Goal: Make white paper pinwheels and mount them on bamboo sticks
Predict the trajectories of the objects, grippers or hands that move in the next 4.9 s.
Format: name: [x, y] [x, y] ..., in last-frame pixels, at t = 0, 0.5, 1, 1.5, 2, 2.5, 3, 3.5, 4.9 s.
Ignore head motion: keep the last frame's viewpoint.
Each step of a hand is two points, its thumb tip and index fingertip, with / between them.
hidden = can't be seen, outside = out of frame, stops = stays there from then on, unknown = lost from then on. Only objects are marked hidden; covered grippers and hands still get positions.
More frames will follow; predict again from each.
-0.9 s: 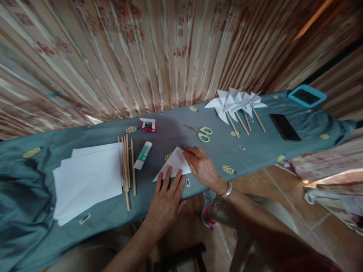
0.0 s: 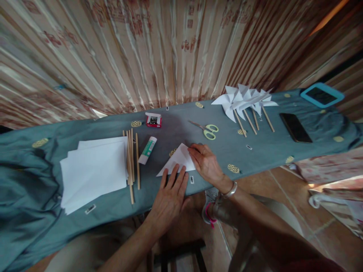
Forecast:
left hand: [190, 196]/[188, 176] [188, 194]/[186, 173] [189, 194]/[188, 173] [191, 197]/[190, 176] [190, 198]/[190, 175] [190, 197]/[190, 175] [186, 192]/[188, 172] [183, 193]/[188, 174] [161, 199]/[167, 180]
right hand: [191, 154]/[185, 151] [192, 153]/[185, 149] [193, 152]/[185, 148] [192, 152]/[185, 148] [192, 152]/[186, 147] [191, 155]/[186, 149] [189, 167]/[183, 157] [190, 166]/[184, 154] [208, 176]/[195, 170]

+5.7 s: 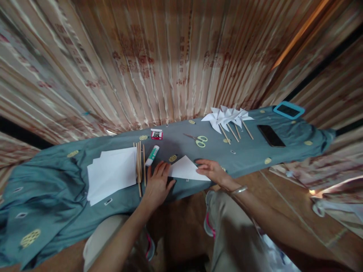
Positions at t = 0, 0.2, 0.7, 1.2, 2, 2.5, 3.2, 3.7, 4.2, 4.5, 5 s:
creased white paper square: [185, 170] [185, 154] [177, 155] [177, 159] [182, 159] [184, 167] [190, 174] [189, 173] [185, 173] [183, 174] [187, 168]
left hand: [172, 178]/[171, 165] [176, 168]/[172, 153] [174, 162]/[170, 161] [172, 161]/[172, 168] [166, 155]/[165, 161] [182, 168]/[180, 172] [187, 172]/[185, 174] [177, 163]/[179, 163] [182, 174]/[192, 157] [178, 170]/[184, 153] [174, 169]/[182, 154]
right hand: [195, 170]/[194, 162] [195, 160]/[195, 154] [189, 160]/[190, 156] [181, 171]/[186, 176] [199, 177]/[203, 183] [202, 158]/[194, 160] [189, 164]/[186, 165] [187, 160]/[185, 156] [185, 159]/[181, 158] [179, 159]/[177, 160] [184, 155]/[184, 151]

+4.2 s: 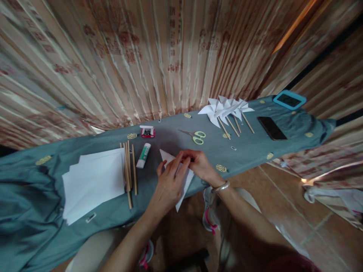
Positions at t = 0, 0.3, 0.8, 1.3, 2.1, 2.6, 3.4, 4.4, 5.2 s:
creased white paper square: [181, 178] [180, 179] [183, 171] [186, 172] [179, 174] [176, 170] [176, 169] stops
left hand: [178, 178]/[189, 159] [173, 174]/[180, 154] [168, 173]/[177, 156] [168, 177]/[176, 177] [163, 181]/[176, 178] [168, 185]/[174, 184] [168, 176]/[167, 162] [189, 194]/[185, 174] [189, 194]/[185, 174]
right hand: [181, 160]/[176, 160] [173, 161]/[171, 162] [180, 155]/[179, 150] [196, 156]/[190, 151] [186, 194]/[180, 180] [188, 183]/[183, 183] [185, 166]/[182, 161] [185, 163]/[183, 158] [185, 163]/[183, 158]

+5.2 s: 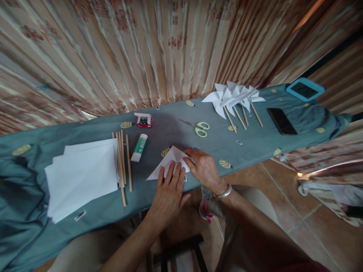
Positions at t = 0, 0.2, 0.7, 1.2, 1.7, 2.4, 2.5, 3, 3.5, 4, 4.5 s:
left hand: [188, 190]/[184, 169] [190, 192]/[185, 170] [191, 192]/[185, 170] [188, 190]/[185, 171] [188, 192]/[184, 173] [172, 195]/[170, 173] [169, 195]/[168, 174] [168, 195]/[166, 174] [169, 194]/[170, 175] [167, 195]/[168, 177] [155, 200]/[154, 183]
right hand: [185, 157]/[183, 151] [185, 158]/[183, 154] [185, 158]/[183, 155] [180, 162]/[175, 155] [176, 161]/[170, 154] [172, 164]/[170, 153] [169, 170]/[170, 153] [182, 171]/[183, 153] [214, 162]/[212, 148] [186, 176]/[174, 170] [186, 177]/[175, 170]

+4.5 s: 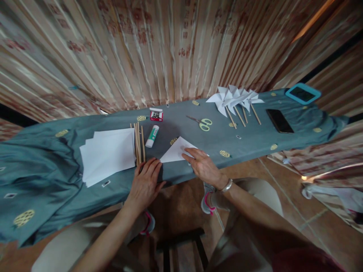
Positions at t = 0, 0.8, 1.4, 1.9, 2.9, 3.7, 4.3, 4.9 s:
creased white paper square: [180, 151] [180, 151] [180, 151] [180, 151] [181, 128] [178, 139] [173, 136] [170, 134]
left hand: [164, 179]/[163, 164] [163, 177]/[163, 165] [167, 167]/[165, 150] [170, 161]/[171, 147] [167, 142]/[156, 129] [166, 138]/[163, 138] [159, 136]/[157, 135] [155, 133]/[152, 131]
right hand: [191, 162]/[181, 156] [200, 166]/[192, 160] [193, 145]/[190, 134] [186, 141]/[182, 131] [186, 142]/[179, 140] [194, 146]/[185, 138] [206, 134]/[203, 123] [204, 130]/[203, 126]

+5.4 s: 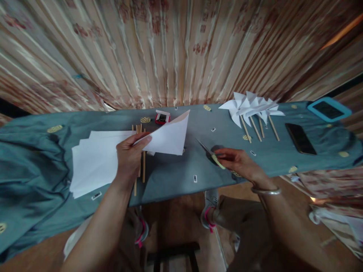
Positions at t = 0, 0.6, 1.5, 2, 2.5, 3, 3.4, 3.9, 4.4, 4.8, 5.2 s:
creased white paper square: [169, 138] [156, 126] [168, 135] [169, 136] [169, 136] [169, 136] [169, 136] [169, 136] [169, 136] [169, 136] [173, 138]
green-handled scissors: [211, 154] [198, 171] [189, 169] stops
left hand: [152, 137]/[148, 132] [143, 133]/[140, 133] [154, 136]/[150, 135] [156, 138]/[151, 134] [155, 138]/[150, 134] [155, 137]/[150, 134] [155, 138]/[151, 135] [154, 137]/[150, 134] [154, 137]/[150, 134] [154, 138]/[150, 134] [157, 139]/[153, 136]
right hand: [215, 161]/[211, 155] [204, 173]/[188, 171] [193, 176]/[182, 171] [193, 178]/[182, 171] stops

